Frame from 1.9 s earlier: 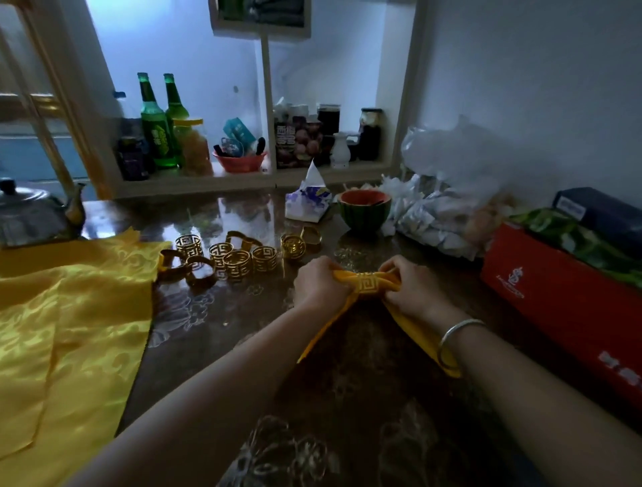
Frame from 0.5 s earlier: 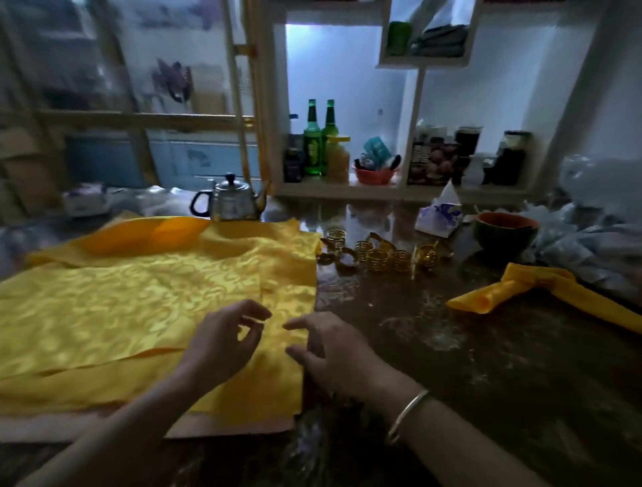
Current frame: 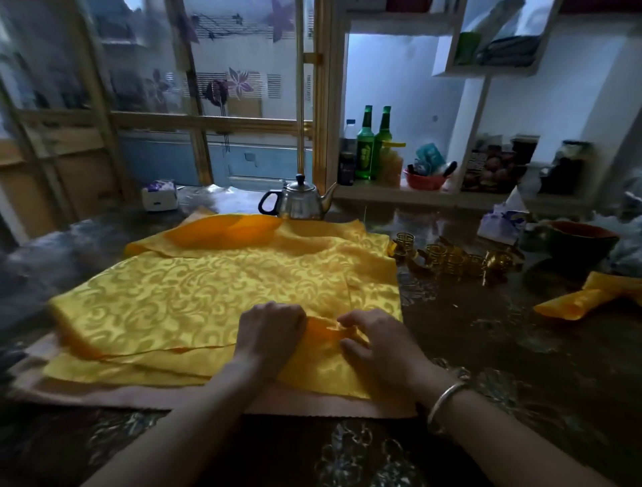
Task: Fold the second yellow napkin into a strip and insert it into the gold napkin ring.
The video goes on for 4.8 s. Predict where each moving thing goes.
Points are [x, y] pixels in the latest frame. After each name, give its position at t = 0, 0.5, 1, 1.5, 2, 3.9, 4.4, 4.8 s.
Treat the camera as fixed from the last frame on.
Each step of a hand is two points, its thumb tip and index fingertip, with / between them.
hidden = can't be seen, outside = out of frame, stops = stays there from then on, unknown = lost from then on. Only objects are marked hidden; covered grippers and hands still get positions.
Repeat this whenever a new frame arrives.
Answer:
yellow patterned napkin: [211, 291] [195, 330] [258, 361] [279, 371] [286, 361] [426, 404] [444, 372] [444, 372]
left hand: [308, 309]/[302, 310] [259, 310]/[265, 328] [237, 326]/[235, 327] [254, 306]/[254, 292] [248, 252]/[243, 238] [404, 324]/[387, 316] [237, 309]/[210, 300] [172, 319]/[74, 286]
right hand: [340, 337]/[336, 312] [346, 314]/[340, 300] [368, 339]/[368, 338] [336, 331]/[350, 336] [283, 292]/[288, 288] [614, 379]/outside [349, 361]/[343, 331] [217, 360]/[229, 327]

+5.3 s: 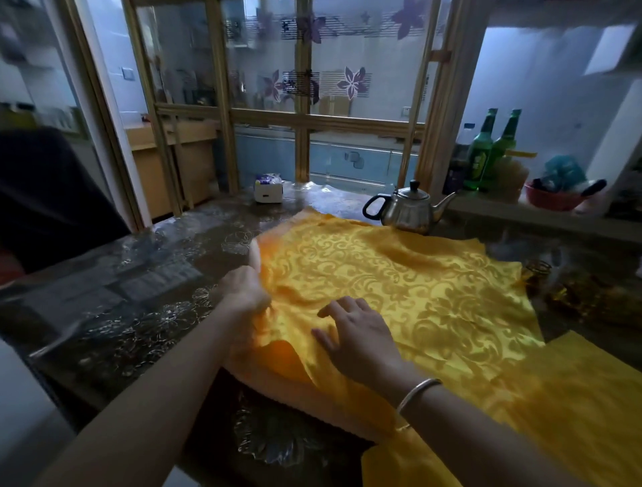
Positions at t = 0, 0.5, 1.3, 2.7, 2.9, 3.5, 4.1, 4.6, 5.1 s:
yellow patterned napkin: [562, 417] [562, 417] [525, 446] [554, 433] [578, 433] [556, 411] [553, 415] [557, 415] [544, 415]
stack of yellow and pink napkins: [386, 306] [336, 331] [307, 306] stops
left hand: [267, 299]/[252, 289] [295, 272]/[288, 247] [547, 349]/[540, 330] outside [519, 431]/[507, 386] [403, 395]/[400, 378] unknown
right hand: [310, 323]/[317, 306] [436, 320]/[438, 304] outside/[599, 366] outside outside/[624, 426] [633, 486]/[629, 428] outside/[626, 426] outside/[627, 428] [619, 479]/[623, 421]

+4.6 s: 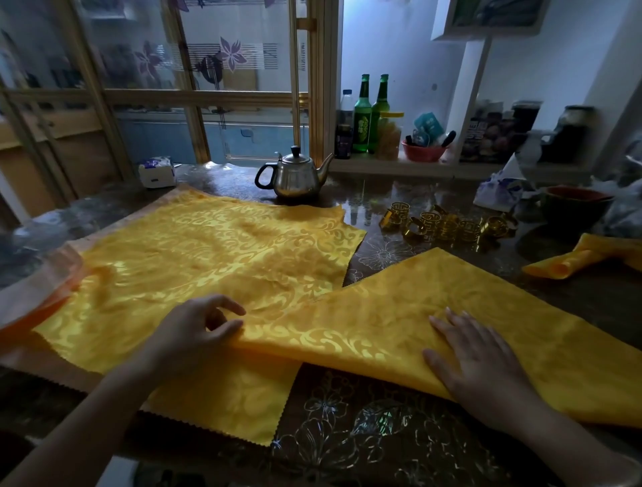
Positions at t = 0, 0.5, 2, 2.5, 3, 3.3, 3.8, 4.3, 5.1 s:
yellow patterned napkin: [421, 321] [426, 321] [443, 329] [452, 331] [447, 334] [446, 332] [451, 340] [444, 344] [443, 345]
left hand: [242, 326]/[245, 314] [377, 349]/[375, 303] [427, 260]/[423, 249] [421, 258]/[430, 253] [436, 258]/[431, 251] [435, 257]/[441, 254] [436, 266]/[443, 270] [435, 264]/[441, 263] [435, 273]/[437, 271]
right hand: [430, 348]/[429, 307] [417, 342]/[429, 304] [455, 266]/[458, 262] [472, 255]/[467, 254] [450, 265]/[456, 258] [450, 265]/[447, 257] [457, 272]/[451, 269] [453, 268]/[447, 263] [458, 279]/[448, 271]

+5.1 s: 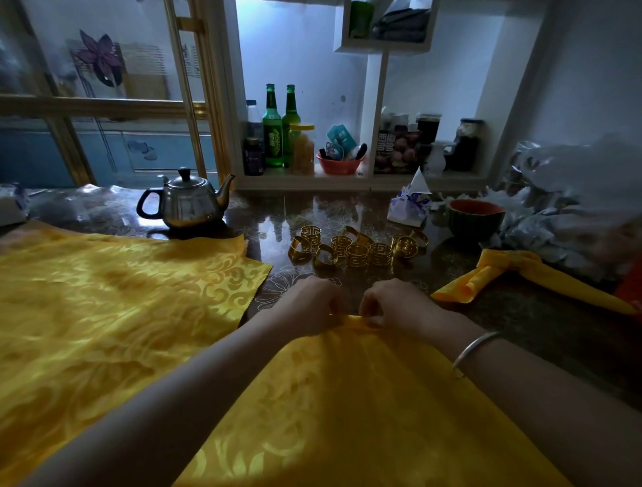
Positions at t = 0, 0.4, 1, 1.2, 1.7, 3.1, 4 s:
yellow patterned napkin: [356, 402] [355, 412] [351, 415] [351, 417] [351, 415] [349, 429] [350, 432]
left hand: [343, 314]/[346, 310] [346, 330]/[343, 322] [335, 330]/[339, 321] [343, 338]/[342, 330] [331, 340]/[338, 331] [323, 376]/[329, 357] [322, 394]/[328, 384]
right hand: [367, 318]/[357, 308] [370, 331]/[359, 320] [366, 334]/[359, 324] [365, 345]/[362, 333] [365, 350]/[360, 338] [367, 377]/[361, 362] [373, 394]/[368, 380]

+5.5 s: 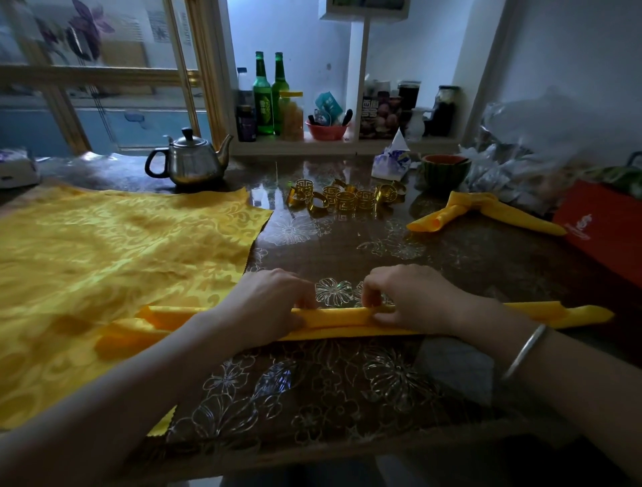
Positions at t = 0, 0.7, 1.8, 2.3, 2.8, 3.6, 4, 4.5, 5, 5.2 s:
yellow patterned napkin: [339, 322] [338, 332] [350, 330] [356, 239] [330, 222] [350, 280] [353, 281] [360, 279] [366, 281] [362, 279]
left hand: [309, 311]/[321, 299] [303, 336]/[303, 319] [287, 332]/[287, 332] [295, 287]/[295, 288] [346, 209]/[339, 215] [337, 254]/[332, 254] [341, 255]/[326, 246] [350, 265]/[327, 244] [360, 271]/[358, 272] [372, 289]/[362, 285]
right hand: [365, 312]/[357, 300] [371, 332]/[362, 314] [407, 342]/[411, 334] [377, 251]/[374, 259] [362, 207]/[361, 220] [373, 250]/[392, 243] [367, 294]/[354, 264] [369, 282]/[367, 277] [375, 288]/[372, 279] [385, 254]/[380, 256]

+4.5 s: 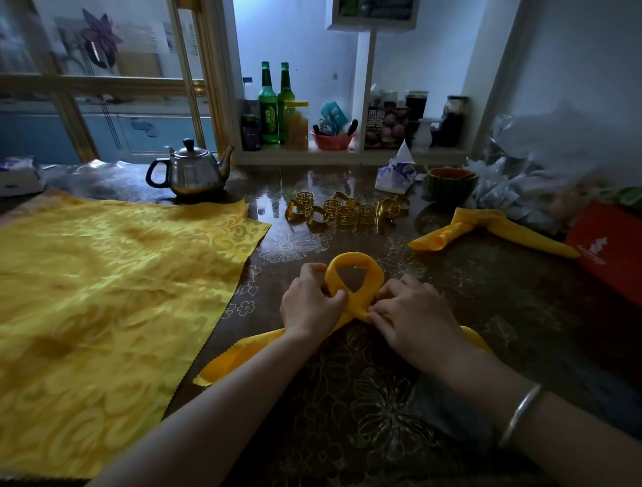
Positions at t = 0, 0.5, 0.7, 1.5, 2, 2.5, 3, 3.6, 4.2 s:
gold napkin ring: [347, 216] [347, 216] [347, 216] [344, 220] [426, 262] [528, 351] [484, 348] [386, 310] [377, 302]
left hand: [345, 287]/[323, 263] [355, 295]/[353, 295] [366, 316]/[356, 310] [363, 316]/[355, 307] [366, 340]/[366, 308] [357, 322]/[361, 323] [358, 322]/[362, 322] [361, 314]/[356, 288] [347, 292]/[336, 248]
right hand: [363, 308]/[362, 301] [370, 313]/[368, 303] [382, 277]/[377, 278] [341, 219]/[343, 217] [410, 269]/[426, 248] [510, 367]/[511, 320] [471, 360]/[470, 312] [375, 312]/[377, 276] [365, 317]/[371, 286]

